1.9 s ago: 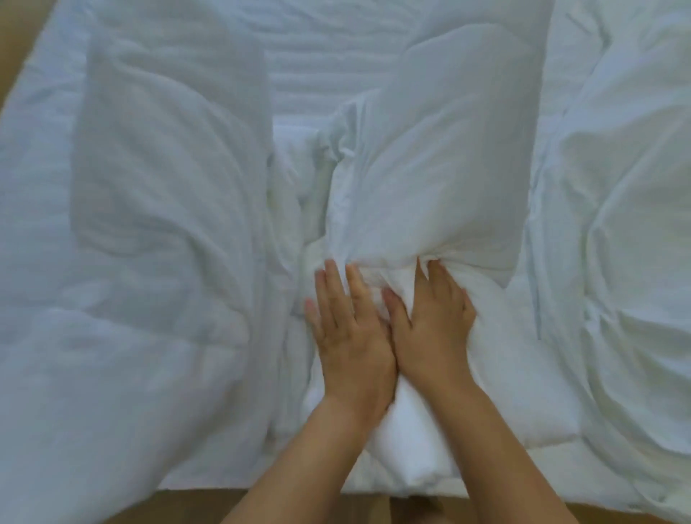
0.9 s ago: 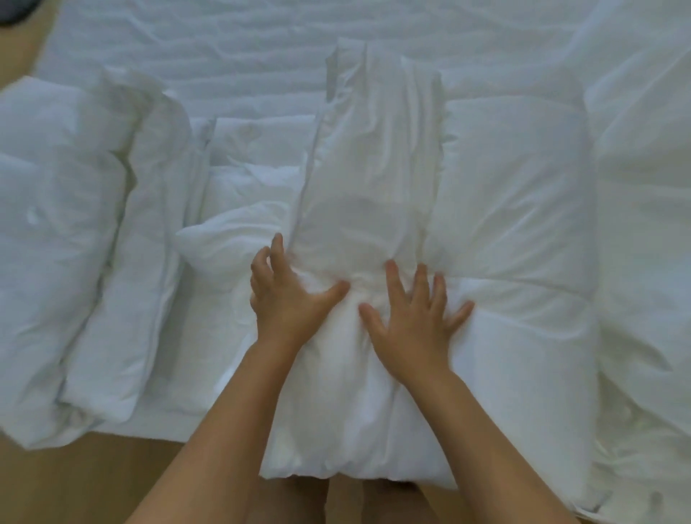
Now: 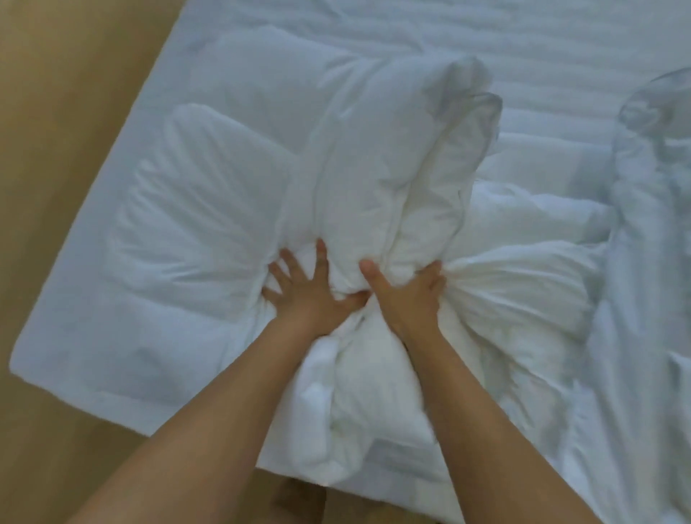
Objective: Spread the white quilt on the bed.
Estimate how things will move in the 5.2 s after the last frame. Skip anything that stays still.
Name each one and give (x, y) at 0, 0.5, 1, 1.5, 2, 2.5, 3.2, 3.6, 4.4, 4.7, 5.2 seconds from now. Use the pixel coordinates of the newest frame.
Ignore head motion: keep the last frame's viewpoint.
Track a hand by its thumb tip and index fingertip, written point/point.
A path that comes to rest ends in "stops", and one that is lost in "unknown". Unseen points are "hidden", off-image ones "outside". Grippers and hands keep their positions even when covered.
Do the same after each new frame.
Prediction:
white padded quilt: (378, 259) (337, 253) (163, 219) (79, 192) (54, 160) (72, 174) (155, 228) (175, 208) (182, 191) (201, 85) outside
left hand: (367, 289)/(313, 238) (291, 273)/(299, 261) (77, 233)/(88, 200) (18, 107)/(32, 70) (19, 123)/(6, 120) (9, 116)/(33, 80) (184, 193)/(218, 172) (211, 169)/(242, 103) (212, 130)/(225, 121) (203, 47)/(213, 45) outside
right hand: (357, 264)/(435, 262) (318, 236)/(343, 244) (102, 183)/(152, 178) (21, 136)/(63, 112) outside (21, 167)/(50, 170) (130, 270)/(139, 309) (145, 255)/(122, 328) (150, 260)/(139, 295) (180, 156)/(188, 179) outside

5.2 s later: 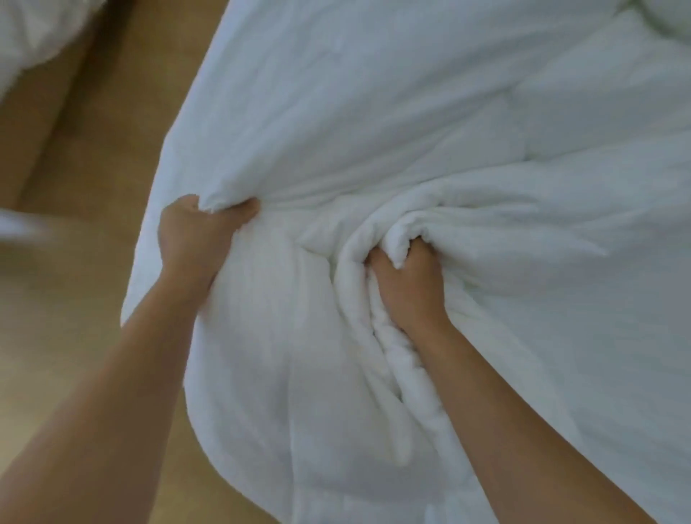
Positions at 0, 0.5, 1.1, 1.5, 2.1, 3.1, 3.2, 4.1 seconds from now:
white padded quilt: (410, 194) (423, 226) (408, 233) (655, 272) outside outside outside (434, 31)
left hand: (261, 199)/(233, 214) (309, 217)/(285, 218) (302, 240)/(279, 249) outside outside outside outside (165, 5)/outside
right hand: (374, 244)/(379, 259) (410, 259)/(417, 264) (412, 272)/(442, 274) outside outside outside outside (200, 5)/(200, 14)

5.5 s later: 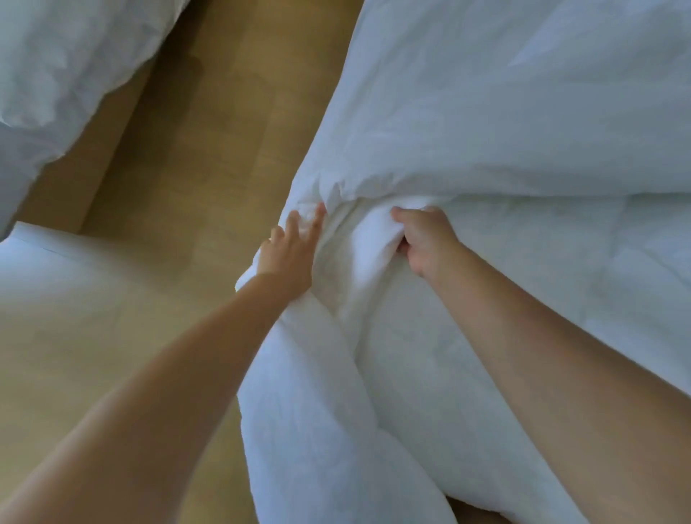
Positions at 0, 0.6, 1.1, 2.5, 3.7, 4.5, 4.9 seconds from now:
white padded quilt: (486, 216) (424, 236) (461, 229) outside outside outside outside
left hand: (301, 265)/(316, 199) (276, 253)/(294, 198) (294, 210)/(320, 159) outside outside outside outside
right hand: (389, 215)/(390, 210) (330, 228)/(377, 228) (439, 155)/(464, 204) outside outside outside outside

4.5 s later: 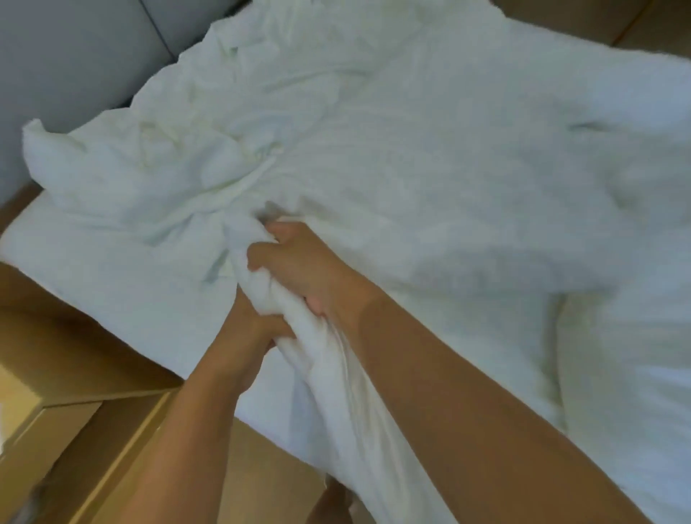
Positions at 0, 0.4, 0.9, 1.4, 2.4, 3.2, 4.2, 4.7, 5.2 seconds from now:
white padded quilt: (486, 227) (435, 268) (650, 276) outside (566, 152) (569, 186) (328, 153) (282, 192) (403, 291)
left hand: (301, 323)/(299, 284) (278, 317)/(249, 281) (642, 326)/(585, 285) (642, 313)/(609, 296) (535, 163)/(515, 139) (528, 179)/(509, 176) (217, 105)/(204, 107) (217, 245)/(232, 237) (302, 306)/(320, 305)
right hand: (251, 253)/(251, 253) (286, 302)/(287, 291) (623, 357)/(660, 344) outside (558, 152)/(583, 137) (539, 200)/(551, 184) (166, 152)/(189, 161) (209, 214)/(244, 212) (334, 267)/(324, 277)

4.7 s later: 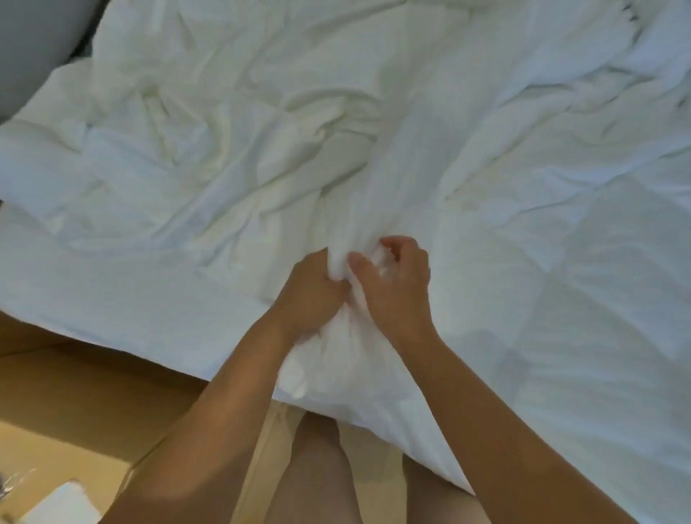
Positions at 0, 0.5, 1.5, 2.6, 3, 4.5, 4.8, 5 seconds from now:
white padded quilt: (529, 248) outside outside outside stops
thin white duvet cover: (205, 140) (205, 140) (205, 140) (235, 166) (240, 162) (309, 69) (288, 65) (287, 66)
left hand: (348, 282)/(358, 267) (486, 348)/(501, 342) (456, 374)/(439, 346) (293, 176)/(295, 185) (345, 181)/(319, 201) (498, 226)/(498, 277) (408, 217)/(410, 224) (487, 176)/(464, 207)
right hand: (348, 251)/(382, 238) (499, 292)/(484, 303) (513, 385)/(519, 360) (317, 230)/(339, 239) (368, 205)/(364, 217) (496, 172)/(450, 181) (456, 194)/(480, 240) (452, 220)/(435, 206)

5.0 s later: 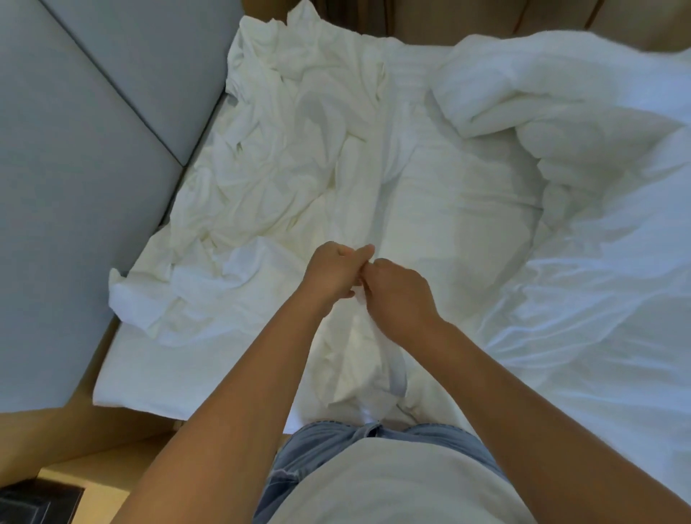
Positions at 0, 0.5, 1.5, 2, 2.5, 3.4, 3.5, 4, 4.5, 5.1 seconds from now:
thin white duvet cover: (281, 205) (286, 199) (288, 186) (293, 185) (294, 201) (287, 205) (285, 206) (283, 207) (294, 209) (287, 206)
left hand: (372, 247)/(364, 264) (386, 223)/(399, 235) (388, 145)/(399, 160) (363, 198)/(375, 205) (388, 245)/(387, 276) (373, 278)/(374, 285) (379, 266)/(380, 276) (370, 277)/(378, 283) (374, 251)/(369, 279) (391, 234)/(398, 224)
right hand: (362, 272)/(358, 266) (376, 207)/(360, 226) (392, 186)/(374, 190) (376, 224)/(357, 229) (390, 231)/(369, 248) (376, 310)/(364, 294) (372, 307)/(364, 287) (372, 297)/(363, 287) (394, 239)/(369, 255) (407, 250)/(388, 246)

